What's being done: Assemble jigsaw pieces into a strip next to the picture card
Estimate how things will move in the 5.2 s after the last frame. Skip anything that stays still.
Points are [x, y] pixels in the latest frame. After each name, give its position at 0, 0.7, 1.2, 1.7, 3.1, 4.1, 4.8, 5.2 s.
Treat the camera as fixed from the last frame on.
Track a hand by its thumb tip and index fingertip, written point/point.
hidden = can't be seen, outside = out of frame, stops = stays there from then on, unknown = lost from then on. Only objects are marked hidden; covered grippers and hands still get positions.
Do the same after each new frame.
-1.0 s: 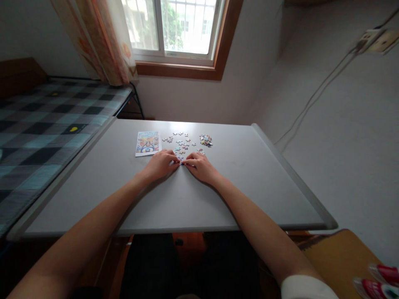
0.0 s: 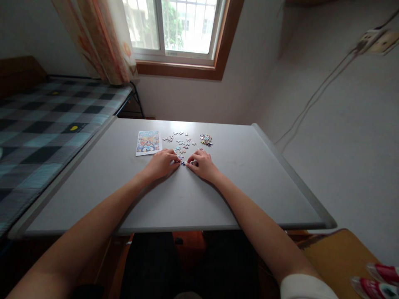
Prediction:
right hand: [186, 164]/[188, 164] [186, 164]/[184, 164] [185, 164]/[183, 165] [186, 164]/[184, 166] [194, 164]/[193, 165] [201, 161]/[198, 162] [210, 151]/[206, 150] [207, 152]/[204, 153]

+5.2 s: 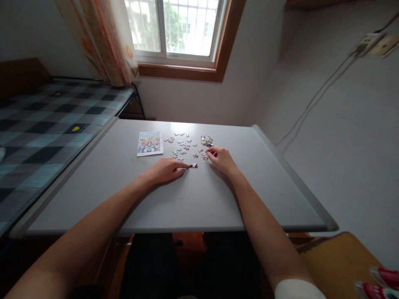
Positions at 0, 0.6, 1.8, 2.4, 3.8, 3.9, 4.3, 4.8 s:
left hand: [184, 170]/[189, 167] [184, 170]/[188, 168] [182, 165]/[173, 169] [181, 164]/[173, 169] [175, 161]/[170, 165] stops
right hand: [208, 153]/[205, 154] [204, 157]/[201, 158] [202, 158]/[200, 160] [202, 158]/[199, 160] [197, 156]/[193, 155] [195, 155]/[192, 155] [193, 156]/[191, 155] [197, 151]/[193, 151]

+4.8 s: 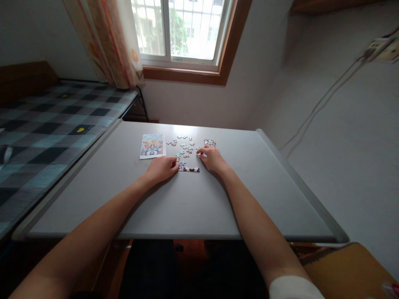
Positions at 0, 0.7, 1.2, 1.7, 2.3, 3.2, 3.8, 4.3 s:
left hand: [178, 165]/[174, 168] [179, 165]/[174, 169] [179, 165]/[174, 169] [179, 165]/[174, 168] [178, 163]/[177, 156] stops
right hand: [200, 155]/[196, 154] [201, 153]/[194, 144] [199, 156]/[192, 143] [200, 154]/[192, 144] [209, 148]/[202, 140] [200, 145]/[194, 133] [196, 146]/[188, 140] [182, 147]/[172, 140]

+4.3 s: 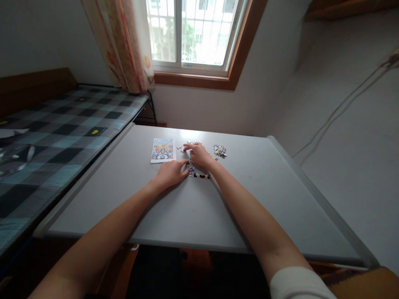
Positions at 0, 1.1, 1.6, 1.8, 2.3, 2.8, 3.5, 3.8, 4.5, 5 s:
left hand: [189, 170]/[188, 163] [190, 170]/[188, 164] [189, 170]/[187, 163] [189, 170]/[187, 163] [189, 170]/[187, 163] [189, 170]/[187, 163] [191, 170]/[191, 162] [190, 170]/[186, 169] [193, 176]/[183, 179] [194, 172]/[183, 179]
right hand: [191, 152]/[182, 145] [196, 150]/[187, 138] [201, 149]/[194, 137] [201, 150]/[193, 139] [201, 150]/[192, 139] [222, 151]/[213, 140] [218, 163]/[214, 160] [222, 161]/[218, 159] [222, 161]/[218, 159] [224, 158]/[218, 156]

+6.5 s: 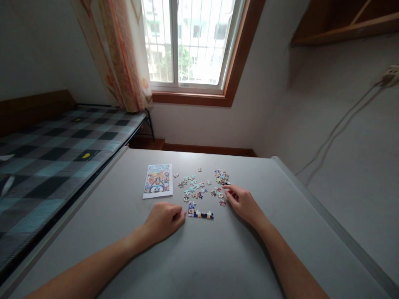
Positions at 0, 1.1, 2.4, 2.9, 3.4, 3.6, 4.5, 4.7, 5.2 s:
right hand: [226, 192]/[221, 189] [229, 192]/[221, 189] [234, 189]/[230, 180] [229, 191]/[227, 182] [228, 191]/[227, 182] [230, 191]/[228, 182] [229, 187]/[224, 178] [231, 187]/[225, 182] [230, 187]/[228, 179]

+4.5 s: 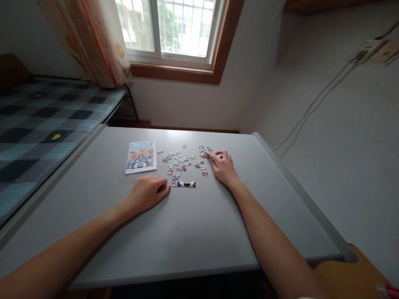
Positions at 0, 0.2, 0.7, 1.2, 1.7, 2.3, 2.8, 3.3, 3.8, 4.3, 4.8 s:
pile of colorful jigsaw pieces: [205, 151] [206, 152] [207, 151] [208, 152] [208, 151] [209, 151] [209, 150] [210, 151] [210, 150] [214, 154] [214, 154]
right hand: [213, 160]/[208, 153] [214, 160]/[209, 156] [213, 160]/[212, 154] [216, 159]/[217, 155] [214, 159]/[213, 154] [207, 159]/[206, 155] [208, 154]/[210, 147] [214, 152]/[213, 148] [213, 155]/[213, 143] [224, 154]/[220, 152] [227, 153]/[224, 150]

